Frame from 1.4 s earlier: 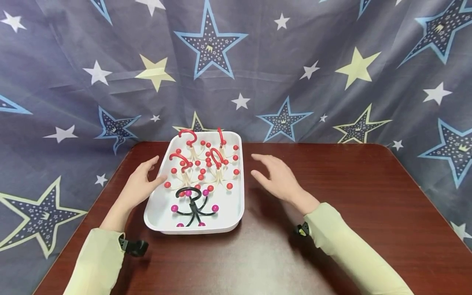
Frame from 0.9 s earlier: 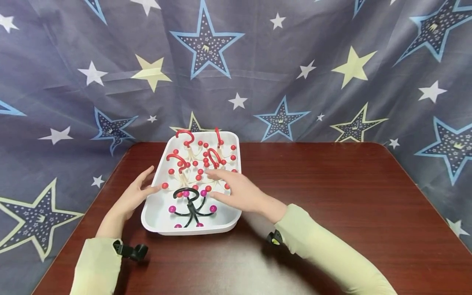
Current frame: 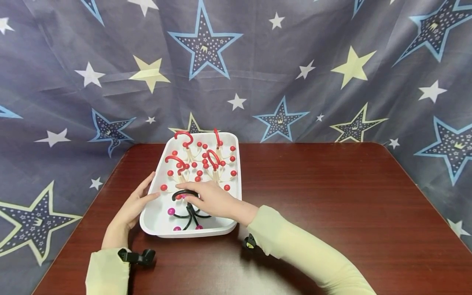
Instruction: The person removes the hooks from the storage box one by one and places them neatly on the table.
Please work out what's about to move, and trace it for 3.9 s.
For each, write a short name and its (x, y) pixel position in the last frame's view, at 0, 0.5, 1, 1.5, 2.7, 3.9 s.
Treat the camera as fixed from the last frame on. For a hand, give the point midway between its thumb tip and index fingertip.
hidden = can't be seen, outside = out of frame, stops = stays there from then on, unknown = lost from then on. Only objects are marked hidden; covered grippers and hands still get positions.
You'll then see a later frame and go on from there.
black hook with pink balls: (190, 208) (190, 208) (196, 190) (224, 166) (271, 152) (269, 154)
right hand: (176, 193) (176, 191) (188, 168) (218, 140) (267, 132) (252, 128)

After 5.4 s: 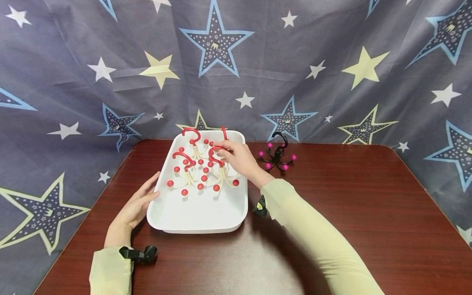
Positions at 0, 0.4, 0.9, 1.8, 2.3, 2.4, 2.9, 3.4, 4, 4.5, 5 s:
red and cream hook: (222, 169) (229, 162) (257, 149) (306, 144) (314, 149) (314, 149) (313, 153) stops
right hand: (211, 149) (220, 137) (252, 120) (306, 115) (312, 124) (312, 125) (313, 132) (311, 135) (289, 120) (235, 127) (202, 144)

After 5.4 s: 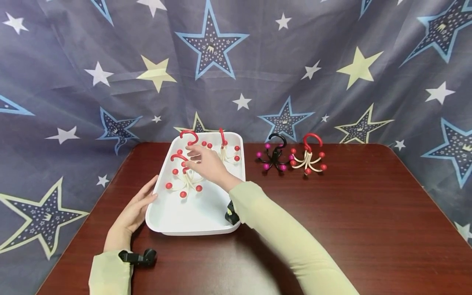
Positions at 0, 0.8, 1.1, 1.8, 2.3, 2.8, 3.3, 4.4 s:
red and cream hook: (186, 174) (186, 175) (188, 175) (215, 158) (250, 159) (271, 167) (276, 173) (276, 174)
right hand: (182, 155) (177, 160) (179, 158) (209, 138) (253, 138) (272, 148) (277, 155) (250, 136)

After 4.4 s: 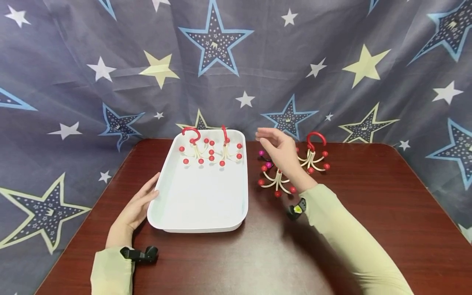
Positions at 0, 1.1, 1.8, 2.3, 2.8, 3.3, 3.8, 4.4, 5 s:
red and cream hook: (226, 147) (226, 147) (226, 149) (224, 152) (226, 150) (244, 151) (280, 159) (313, 171) (323, 178)
right hand: (254, 135) (220, 132) (221, 134) (222, 132) (226, 128) (249, 123) (288, 130) (319, 145) (330, 156)

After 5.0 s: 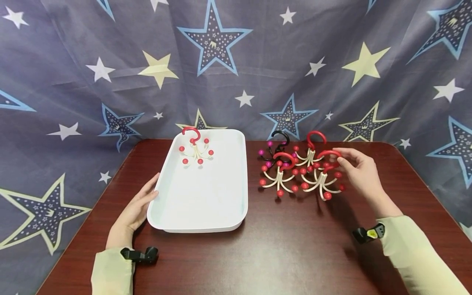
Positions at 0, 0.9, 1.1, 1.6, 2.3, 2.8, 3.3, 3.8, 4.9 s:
red and cream hook: (195, 147) (195, 147) (195, 147) (195, 147) (195, 147) (195, 147) (195, 147) (198, 149) (211, 159)
right hand: (330, 155) (321, 153) (310, 145) (259, 135) (208, 135) (198, 133) (192, 132) (192, 134) (206, 136)

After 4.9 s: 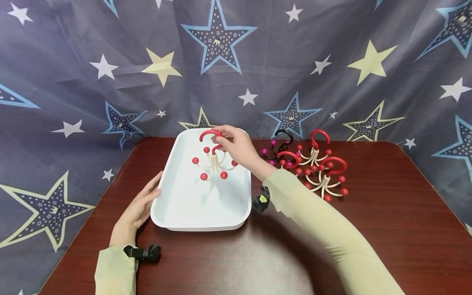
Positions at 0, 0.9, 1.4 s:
red and cream hook: (215, 158) (275, 180) (296, 193)
right hand: (210, 135) (278, 155) (301, 172)

